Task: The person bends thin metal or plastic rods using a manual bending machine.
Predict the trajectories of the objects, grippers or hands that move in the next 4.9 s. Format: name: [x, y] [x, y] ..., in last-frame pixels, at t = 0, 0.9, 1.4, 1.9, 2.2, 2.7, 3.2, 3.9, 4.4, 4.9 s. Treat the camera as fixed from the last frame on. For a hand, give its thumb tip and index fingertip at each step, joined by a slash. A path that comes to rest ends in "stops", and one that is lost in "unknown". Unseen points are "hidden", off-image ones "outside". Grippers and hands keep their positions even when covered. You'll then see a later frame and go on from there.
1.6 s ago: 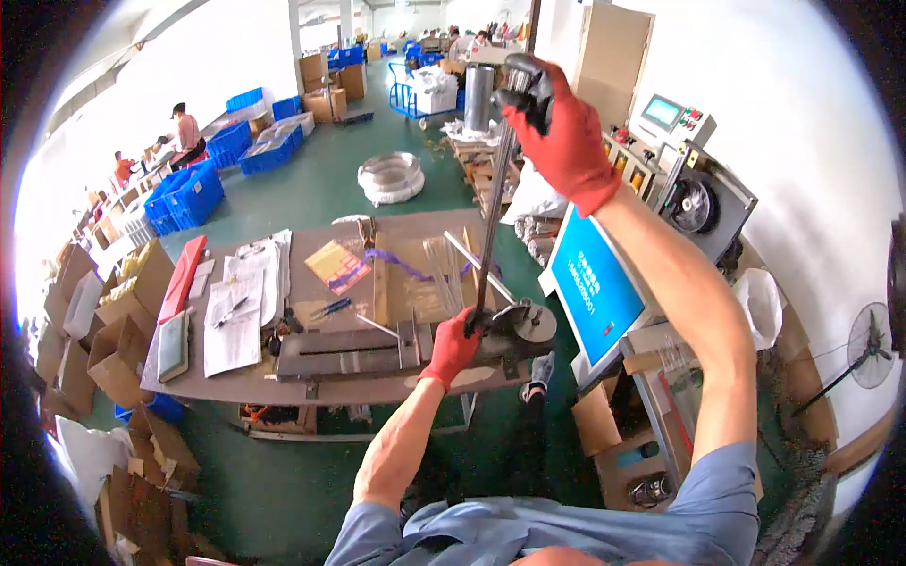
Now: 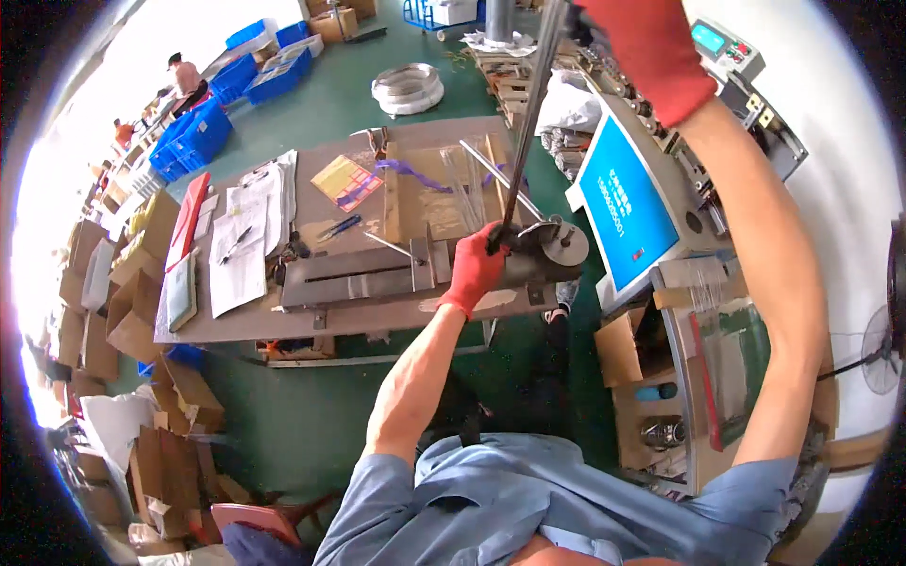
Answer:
bundle of thin metal rods: [529, 125] [509, 135] [514, 241] [537, 241] [527, 244] [533, 242] [534, 241] [533, 240] [527, 241] [522, 242]
left hand: [493, 243]/[497, 226] [418, 197]/[427, 180] [432, 281]/[433, 268] [478, 257]/[478, 252] [477, 261]/[479, 251] [480, 263]/[480, 250] [497, 253]/[495, 242] [492, 256]/[489, 245] stops
right hand: outside [611, 118]/[587, 101] [577, 220]/[570, 215] [602, 235]/[600, 230] [602, 235]/[599, 229] [582, 240]/[577, 233] [577, 240]/[579, 233] [573, 239]/[572, 231] [566, 242]/[549, 213] [566, 249]/[507, 205]

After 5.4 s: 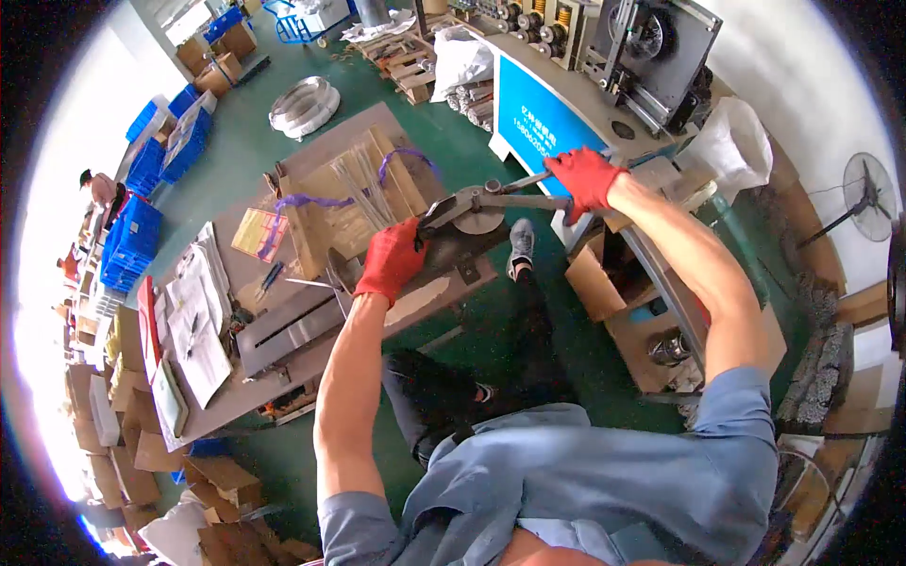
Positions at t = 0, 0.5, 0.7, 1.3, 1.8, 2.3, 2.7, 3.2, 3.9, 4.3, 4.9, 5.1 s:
bundle of thin metal rods: [474, 204] [458, 213] [453, 218] [434, 227] [434, 230] [331, 188] [353, 181] [367, 188] [370, 188] [365, 191] [335, 197] [335, 197]
bending machine's steel lever handle: [549, 174] [535, 300] [480, 318] [410, 304] [420, 314] [551, 248] [581, 233] [578, 233] [582, 238] [579, 237] [568, 189] [546, 154]
left hand: [425, 239]/[419, 226] [431, 235]/[425, 227] [431, 236]/[428, 229] [414, 256]/[420, 246] [423, 262]/[424, 246] [303, 203]/[326, 178] [331, 198]/[350, 194] [358, 206]/[370, 191] [370, 161]/[365, 148] [362, 162]/[358, 142] [380, 153]/[367, 123] [437, 153]/[424, 117]
right hand: [573, 220]/[552, 166] [538, 275]/[531, 290] [487, 295]/[479, 308] [429, 284]/[428, 292] [442, 281]/[434, 288] [564, 272]/[562, 250] [578, 247]/[575, 221] [577, 247]/[573, 220] [581, 251]/[576, 221] [574, 247]/[571, 218] [582, 207]/[580, 179] [575, 245]/[574, 220]

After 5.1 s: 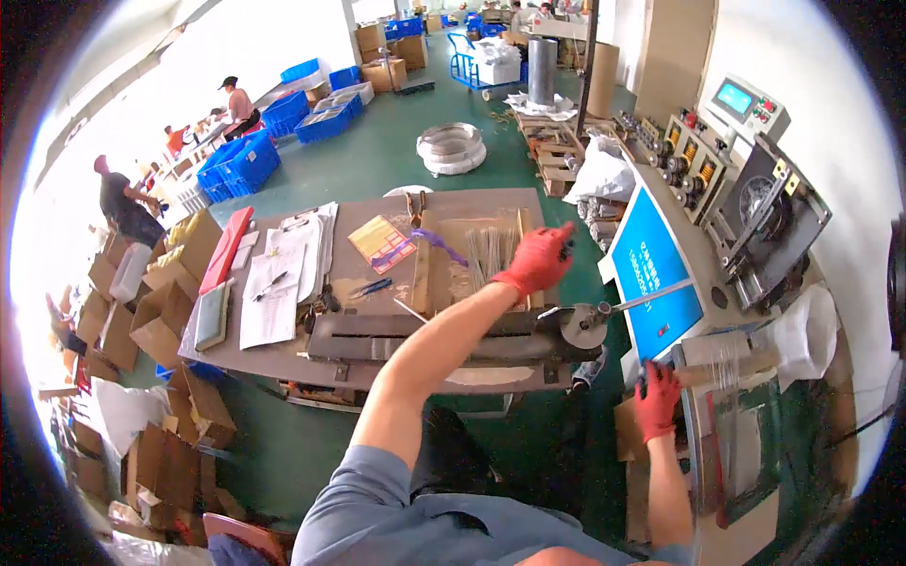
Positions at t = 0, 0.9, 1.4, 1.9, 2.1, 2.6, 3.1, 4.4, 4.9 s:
bending machine's steel lever handle: [653, 297] [586, 239] [579, 243] [580, 254] [626, 258] [552, 258] stops
left hand: [571, 260]/[573, 224] [607, 316]/[611, 304] [608, 321]/[615, 309] [605, 304]/[604, 295] [610, 315]/[616, 296] [597, 310]/[599, 290] [608, 308]/[607, 300] [598, 311]/[603, 304] [586, 318]/[586, 306]
right hand: [642, 385]/[651, 363] [516, 418]/[523, 407] [501, 421]/[505, 410] [581, 497]/[584, 494] [583, 506]/[584, 505] [565, 511]/[566, 511] [583, 517]/[587, 511] [576, 502]/[574, 501] [566, 503]/[568, 497]

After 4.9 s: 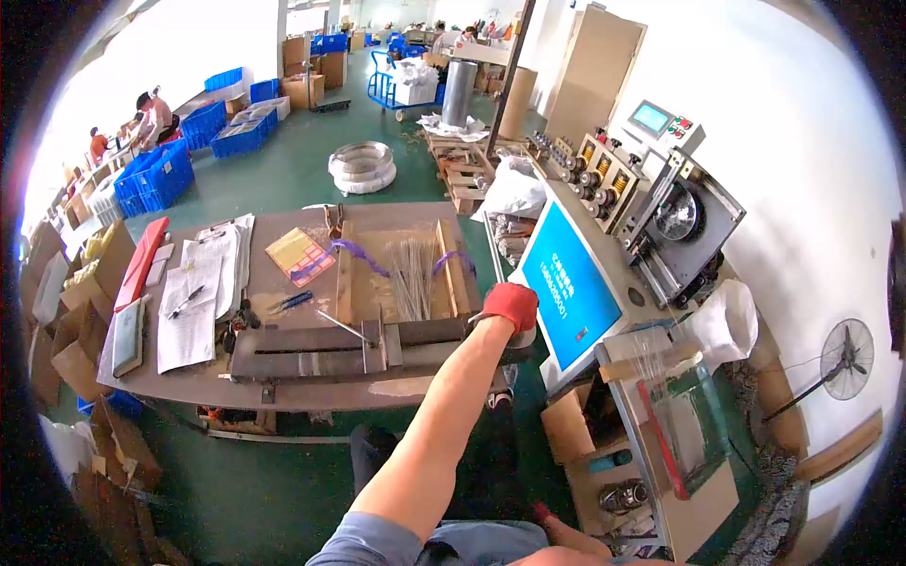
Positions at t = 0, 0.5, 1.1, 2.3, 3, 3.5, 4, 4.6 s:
left hand: [525, 320]/[524, 309] [548, 314]/[545, 306] [561, 309]/[561, 301] [551, 313]/[549, 306] [529, 307]/[526, 305] [539, 307]/[534, 305] [532, 309]/[527, 307] [505, 306]/[501, 304]
right hand: [522, 509]/[522, 503] [576, 537]/[577, 537] [548, 496]/[549, 503] [547, 509]/[552, 507] [531, 511]/[531, 507] [530, 512]/[537, 505] [526, 514]/[527, 507] [517, 518]/[515, 511]

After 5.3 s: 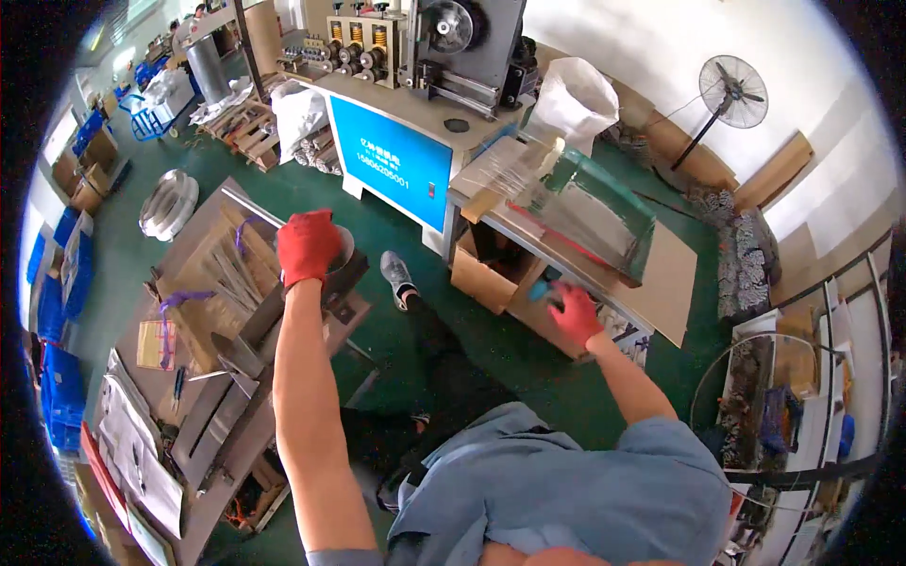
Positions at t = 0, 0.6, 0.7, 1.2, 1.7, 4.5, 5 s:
bundle of thin metal rods: [545, 205] [545, 205] [545, 205] [548, 206] [524, 201] hidden hidden
left hand: [326, 226]/[325, 221] [324, 229]/[322, 222] [322, 232]/[319, 223] [318, 235]/[315, 227] [314, 242]/[310, 232] [342, 214]/[337, 218] [336, 202]/[327, 181]
right hand: [547, 310]/[552, 287] [578, 263]/[581, 249] [574, 262]/[578, 252] [552, 231]/[558, 225] [507, 212]/[506, 207] unknown

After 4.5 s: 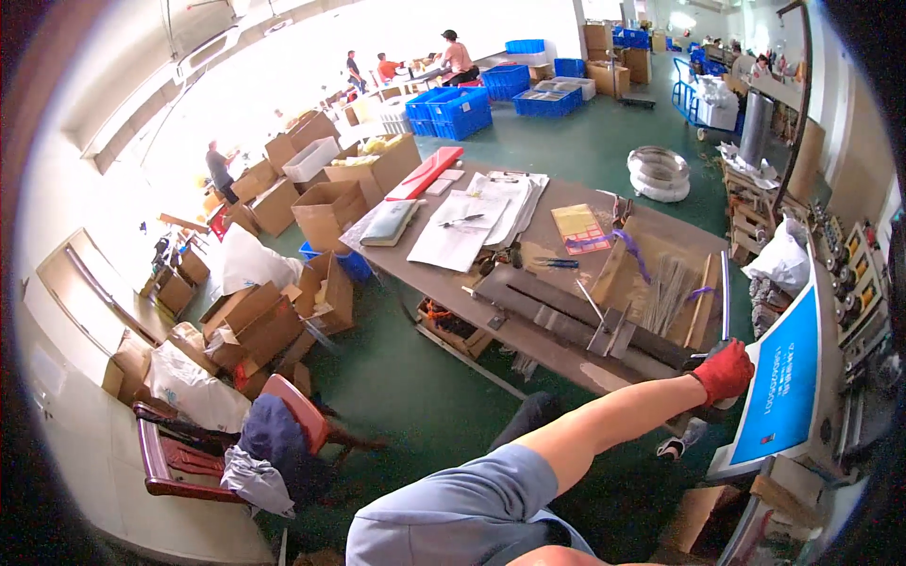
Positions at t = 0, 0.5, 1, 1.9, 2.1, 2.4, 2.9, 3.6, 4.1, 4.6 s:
bundle of thin metal rods: hidden hidden [845, 416] [775, 296] [779, 287] [754, 263] [739, 250] [726, 255] [753, 238] [763, 255]
left hand: [742, 376]/[737, 372] [756, 371]/[769, 354] [785, 468]/[807, 396] [713, 358]/[729, 338] [695, 373]/[708, 353] [696, 346]/[708, 327] [700, 321]/[710, 312] [672, 354]/[678, 342] [680, 357]/[688, 343] [688, 367]/[701, 341]

